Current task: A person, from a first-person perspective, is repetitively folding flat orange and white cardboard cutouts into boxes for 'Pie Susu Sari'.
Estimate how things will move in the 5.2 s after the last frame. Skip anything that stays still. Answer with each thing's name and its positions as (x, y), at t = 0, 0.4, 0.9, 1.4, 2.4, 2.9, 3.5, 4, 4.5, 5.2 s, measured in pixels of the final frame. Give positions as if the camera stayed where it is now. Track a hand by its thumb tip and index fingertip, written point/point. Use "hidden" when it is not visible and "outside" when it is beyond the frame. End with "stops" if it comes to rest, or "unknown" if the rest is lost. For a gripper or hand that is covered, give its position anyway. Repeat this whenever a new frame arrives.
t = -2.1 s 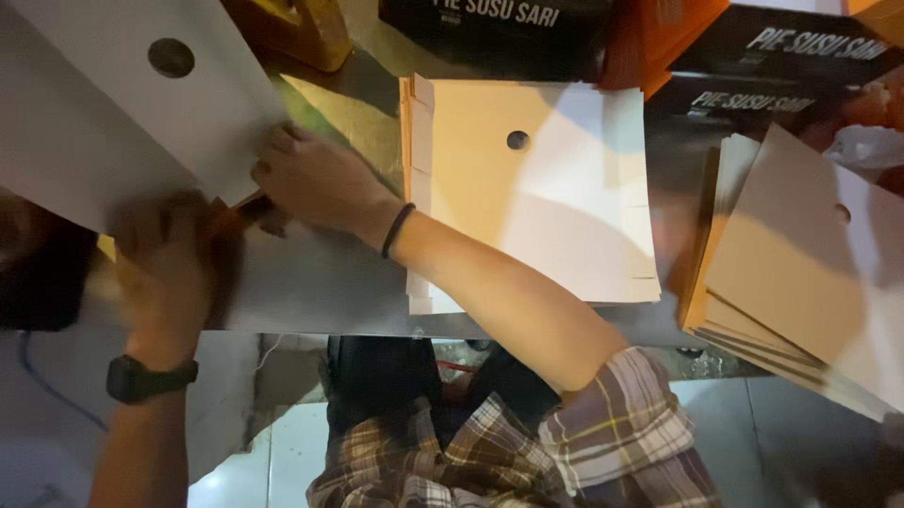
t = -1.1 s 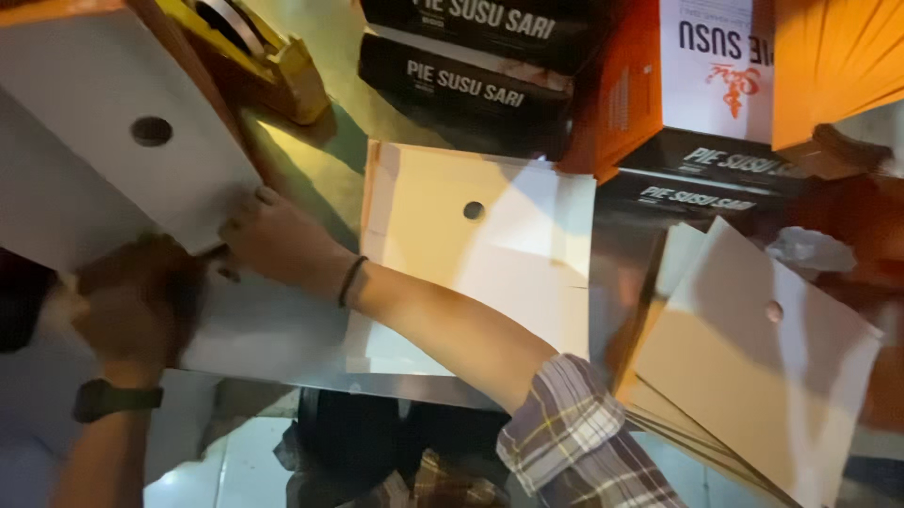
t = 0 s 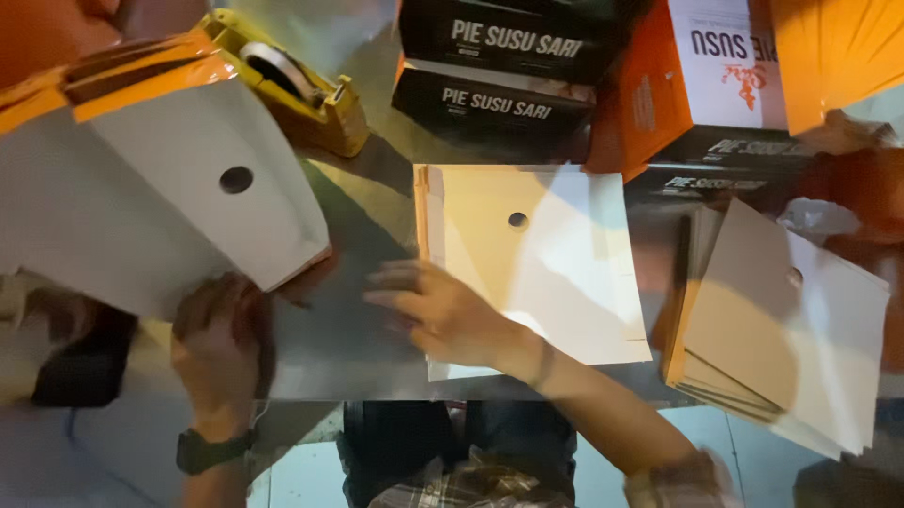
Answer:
orange and white box cutout: (530, 271) (530, 271) (527, 257) (533, 270) (556, 385) (583, 386) (583, 398) (561, 404) (568, 408) (578, 399)
left hand: (255, 296)/(245, 287) (381, 352)/(390, 332) (530, 408)/(536, 397) (532, 391)/(540, 370) (474, 351)/(484, 319) (450, 348)/(448, 370) (497, 373)/(489, 387) (489, 367)/(490, 379) (459, 364)/(460, 370) (478, 391)/(486, 391)
right hand: (394, 323)/(369, 304) (502, 386)/(492, 343) (507, 343)/(501, 338) (526, 341)/(515, 338) (485, 353)/(501, 316) (487, 365)/(491, 360) (508, 374)/(515, 360) (506, 373)/(501, 368) (511, 366)/(504, 348) (501, 395)/(506, 375)

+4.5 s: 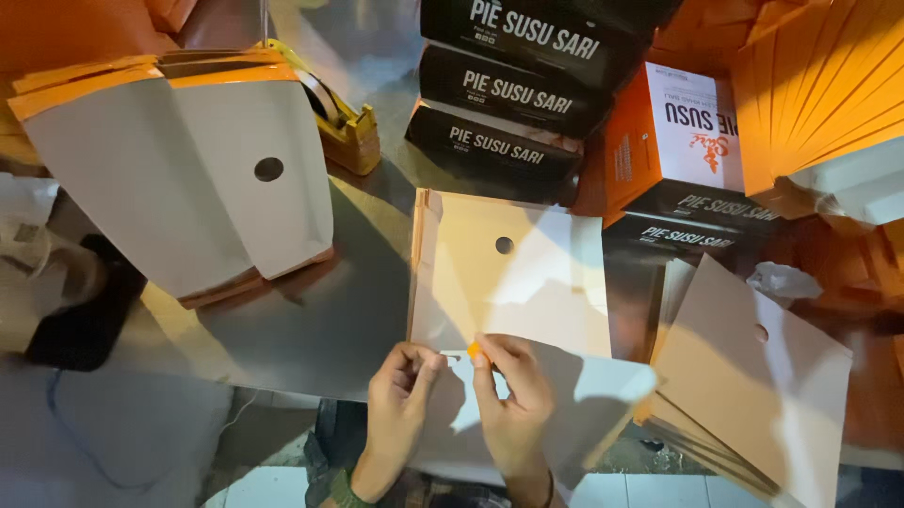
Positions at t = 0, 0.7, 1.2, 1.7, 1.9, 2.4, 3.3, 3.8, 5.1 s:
orange and white box cutout: (534, 421) (546, 416) (558, 426) (579, 411) (586, 407) (567, 354) (485, 347) (556, 332) (517, 320)
left hand: (436, 364)/(436, 371) (450, 388)/(457, 391) (472, 402)/(478, 404) (451, 353)/(497, 344) (456, 362)/(500, 355) (461, 367)/(463, 360) (415, 369)/(441, 360) (461, 339)/(454, 332) (425, 333)/(415, 290)
right hand: (482, 363)/(477, 345) (471, 395)/(478, 378) (485, 395)/(482, 385) (474, 455)/(478, 363) (501, 422)/(503, 372) (520, 378)/(530, 341) (470, 371)/(479, 329) (506, 336)/(490, 331) (611, 303)/(620, 284)

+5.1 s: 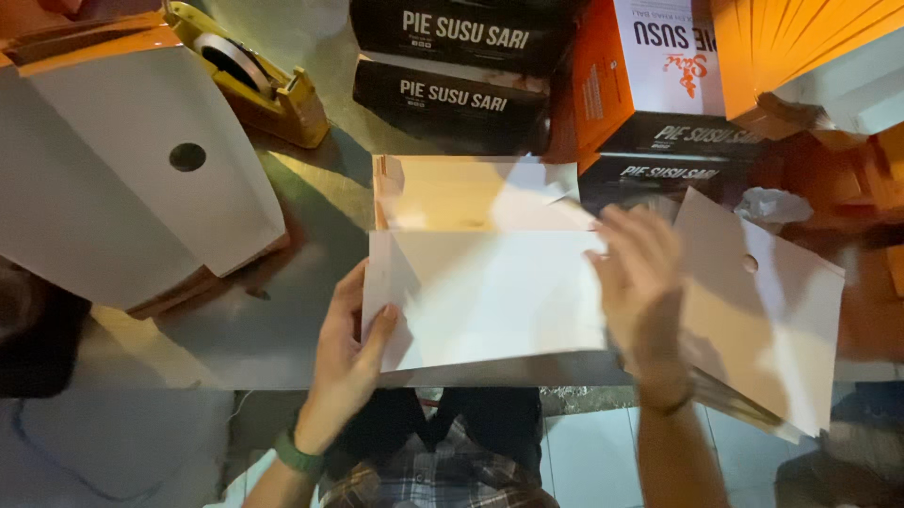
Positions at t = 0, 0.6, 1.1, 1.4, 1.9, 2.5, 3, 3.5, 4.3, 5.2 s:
orange and white box cutout: (487, 289) (486, 307) (507, 301) (518, 285) (508, 278) (515, 283) (505, 275) (506, 264) (518, 258) (543, 267)
left hand: (390, 317)/(376, 270) (371, 351)/(381, 360) (384, 341)/(400, 355) (391, 335)/(404, 361) (390, 342)/(396, 374) (409, 362)/(419, 371) (437, 382)/(419, 352) (400, 361)/(411, 316) (403, 347)/(404, 353) (421, 369)/(422, 372)
right hand: (586, 258)/(594, 238) (409, 342)/(407, 330) (421, 349)/(416, 340) (410, 353)/(403, 345) (413, 358)/(411, 350) (431, 358)/(429, 356) (442, 355)/(446, 355) (416, 379)/(408, 332) (423, 353)/(418, 348) (424, 370)/(429, 362)

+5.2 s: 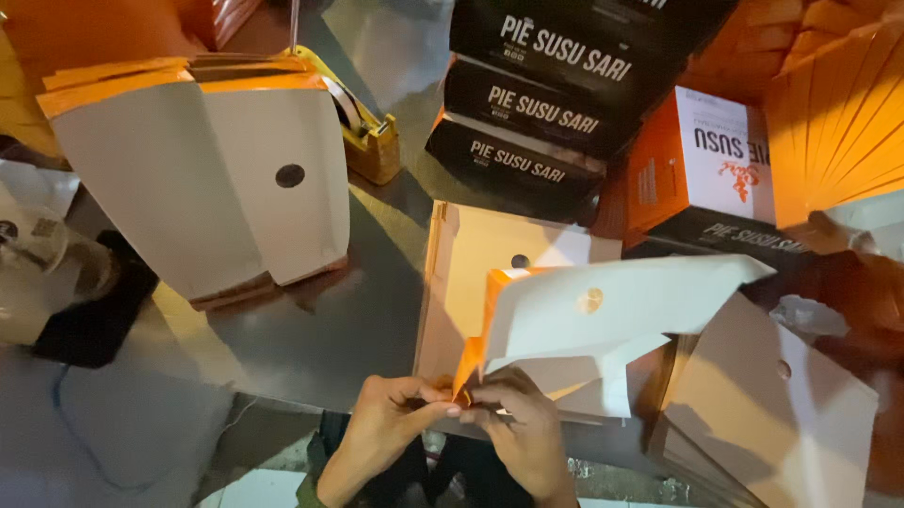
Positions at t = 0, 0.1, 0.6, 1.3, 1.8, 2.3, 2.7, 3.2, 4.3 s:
orange and white box cutout: (593, 336) (591, 347) (589, 385) (526, 369) (487, 323) (500, 295) (491, 322) (470, 318) (498, 300)
left hand: (459, 413)/(458, 417) (462, 418)/(456, 428) (458, 431)/(447, 409) (376, 354)/(400, 334) (581, 439)/(542, 394) (548, 415)/(562, 417) (597, 419)/(599, 426) (577, 433)/(584, 412) (603, 415)/(604, 360)
right hand: (462, 415)/(468, 408) (464, 418)/(472, 405) (466, 426)/(469, 403) (631, 380)/(663, 359) (585, 424)/(578, 423) (574, 434)/(585, 419) (613, 429)/(599, 443) (577, 437)/(573, 437) (549, 422)/(555, 394)

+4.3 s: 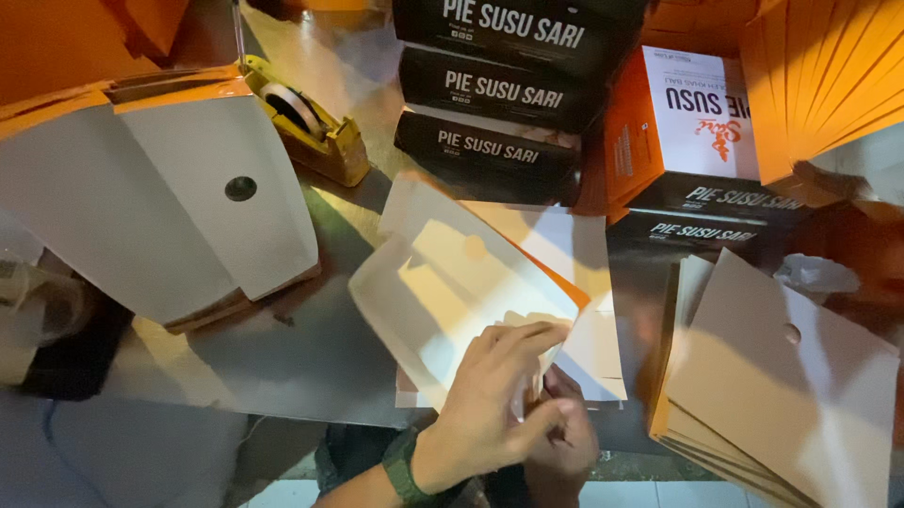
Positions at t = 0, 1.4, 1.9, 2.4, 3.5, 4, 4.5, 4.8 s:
orange and white box cutout: (463, 289) (480, 286) (461, 325) (413, 373) (495, 312) (513, 316) (527, 302) (532, 286)
left hand: (567, 400)/(565, 342) (517, 388)/(549, 349) (543, 375)/(548, 361) (468, 407)/(490, 399) (520, 426)/(519, 343) (523, 425)/(528, 388) (552, 406)/(541, 408) (573, 394)/(568, 380)
right hand: (532, 409)/(539, 380) (530, 399)/(527, 361) (551, 393)/(540, 399) (586, 402)/(570, 413) (548, 435)/(518, 421) (546, 422)/(551, 388) (572, 400)/(589, 387) (598, 399)/(596, 382)

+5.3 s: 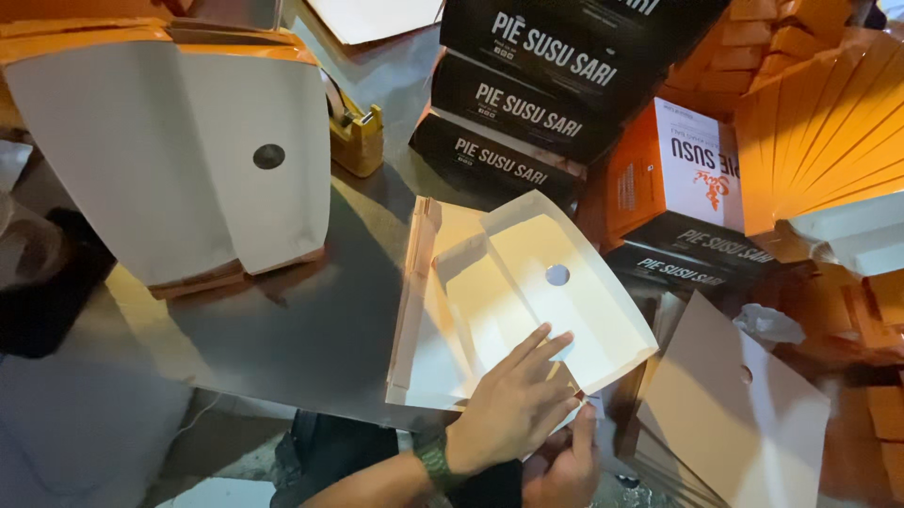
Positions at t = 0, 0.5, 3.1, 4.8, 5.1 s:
orange and white box cutout: (537, 303) (537, 306) (546, 319) (528, 297) (502, 293)
left hand: (575, 405)/(573, 394) (567, 406)/(563, 396) (558, 424)/(540, 427) (560, 426)/(556, 424) (520, 412)/(519, 408)
right hand: (590, 415)/(573, 396) (561, 422)/(571, 402) unknown

